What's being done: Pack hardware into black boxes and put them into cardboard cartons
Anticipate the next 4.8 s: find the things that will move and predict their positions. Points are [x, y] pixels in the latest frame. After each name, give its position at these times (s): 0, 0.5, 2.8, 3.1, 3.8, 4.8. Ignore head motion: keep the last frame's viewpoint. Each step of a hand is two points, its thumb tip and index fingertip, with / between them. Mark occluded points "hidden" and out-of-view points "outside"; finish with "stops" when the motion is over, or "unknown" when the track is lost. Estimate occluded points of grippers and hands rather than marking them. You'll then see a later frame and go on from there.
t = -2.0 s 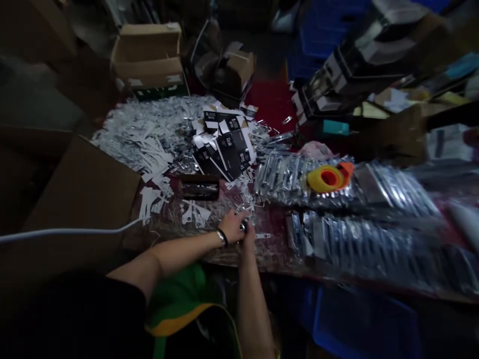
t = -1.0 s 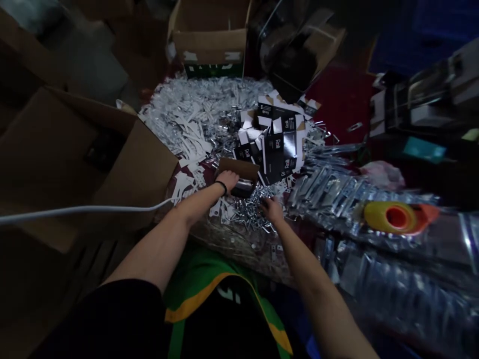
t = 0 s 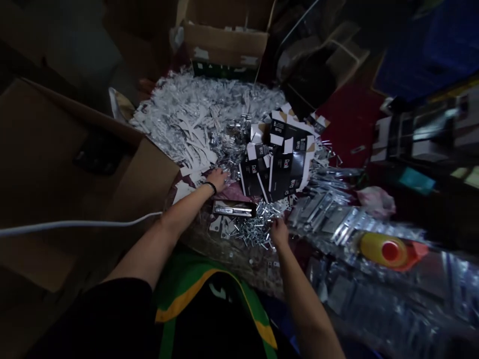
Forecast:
small shiny metal part: hidden [229, 168] [247, 187] [257, 213] [265, 211] hidden
left hand: [225, 182]/[226, 173] [220, 188]/[216, 184] [200, 152]/[196, 142] [222, 189]/[220, 176] [231, 210]/[237, 203] [229, 222]/[235, 206]
right hand: [275, 221]/[272, 220] [231, 172]/[230, 173] [251, 178]/[254, 180] [259, 212]/[260, 210] [267, 213]/[264, 209] [239, 221]/[237, 203]

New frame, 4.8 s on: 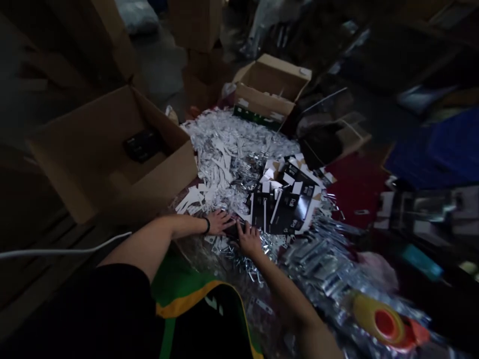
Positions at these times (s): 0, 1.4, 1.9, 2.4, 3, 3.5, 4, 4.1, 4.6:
black product box: [292, 211] [267, 196] [233, 231] [225, 257] [215, 265] [211, 283] [231, 267] [234, 270] [234, 270]
left hand: [226, 233]/[236, 221] [221, 152]/[220, 124] [230, 205]/[225, 202] [218, 222]/[212, 214] [210, 249]/[215, 238] [200, 279]/[204, 269] [224, 232]/[235, 230] [224, 234]/[230, 234] [226, 221]/[225, 218]
right hand: [235, 236]/[239, 219] [296, 206]/[295, 203] [244, 260]/[239, 250] [240, 279]/[239, 256] [237, 269]/[249, 255] [212, 290]/[210, 278] [217, 266]/[217, 261] [217, 276]/[217, 278] [275, 280]/[277, 280]

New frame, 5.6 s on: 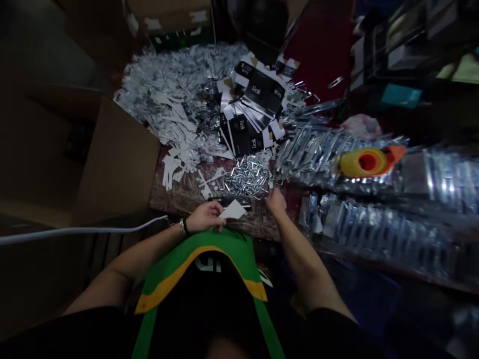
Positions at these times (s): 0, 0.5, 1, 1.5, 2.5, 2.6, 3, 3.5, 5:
black product box: [231, 204] [231, 204] [231, 204] [223, 199] [227, 203] [228, 205] [227, 205] [230, 208] [76, 119]
plastic-wrapped metal hardware: [308, 212] [308, 212] [304, 209] [225, 213] hidden hidden hidden hidden hidden
left hand: [227, 222]/[222, 216] [233, 214]/[233, 216] [221, 218]/[226, 216] [215, 208]/[217, 200] [226, 212]/[231, 211] [228, 208]/[230, 207] [210, 203]/[209, 187] [223, 212]/[229, 195] [105, 137]/[92, 122]

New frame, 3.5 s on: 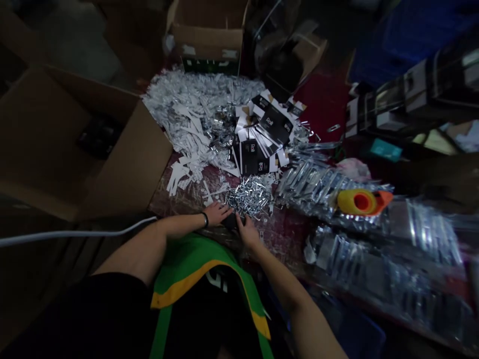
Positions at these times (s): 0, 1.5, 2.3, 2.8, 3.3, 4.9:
black product box: [232, 221] [84, 80] hidden hidden hidden hidden
black product box: [275, 124] hidden [254, 125] [233, 193] [223, 224] [229, 201]
left hand: [223, 224]/[232, 208] [135, 133]/[123, 116] [191, 92]/[172, 67] [215, 163]/[211, 163] [213, 217]/[214, 208] [224, 172]/[225, 174]

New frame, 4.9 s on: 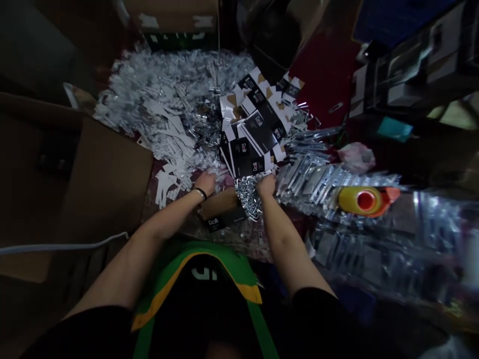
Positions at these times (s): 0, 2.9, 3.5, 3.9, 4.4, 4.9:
black product box: [222, 210] [229, 226] [228, 228] [228, 228] [231, 237] [225, 232]
left hand: [213, 180]/[215, 180] [207, 231]/[212, 221] [203, 195]/[205, 194] [213, 243]/[211, 241] [223, 236]/[229, 230] [219, 235]/[220, 234]
right hand: [263, 181]/[268, 177] [221, 230]/[221, 227] [209, 158]/[206, 149] unknown

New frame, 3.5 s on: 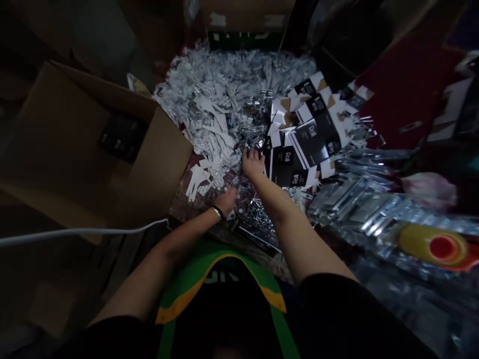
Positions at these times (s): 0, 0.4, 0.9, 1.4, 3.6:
black product box: [258, 236] [258, 236] [258, 246] [253, 240] [121, 140]
left hand: [233, 197]/[234, 196] [236, 247]/[234, 245] [247, 243]/[253, 238] [242, 240]/[243, 239] [152, 140]/[151, 137]

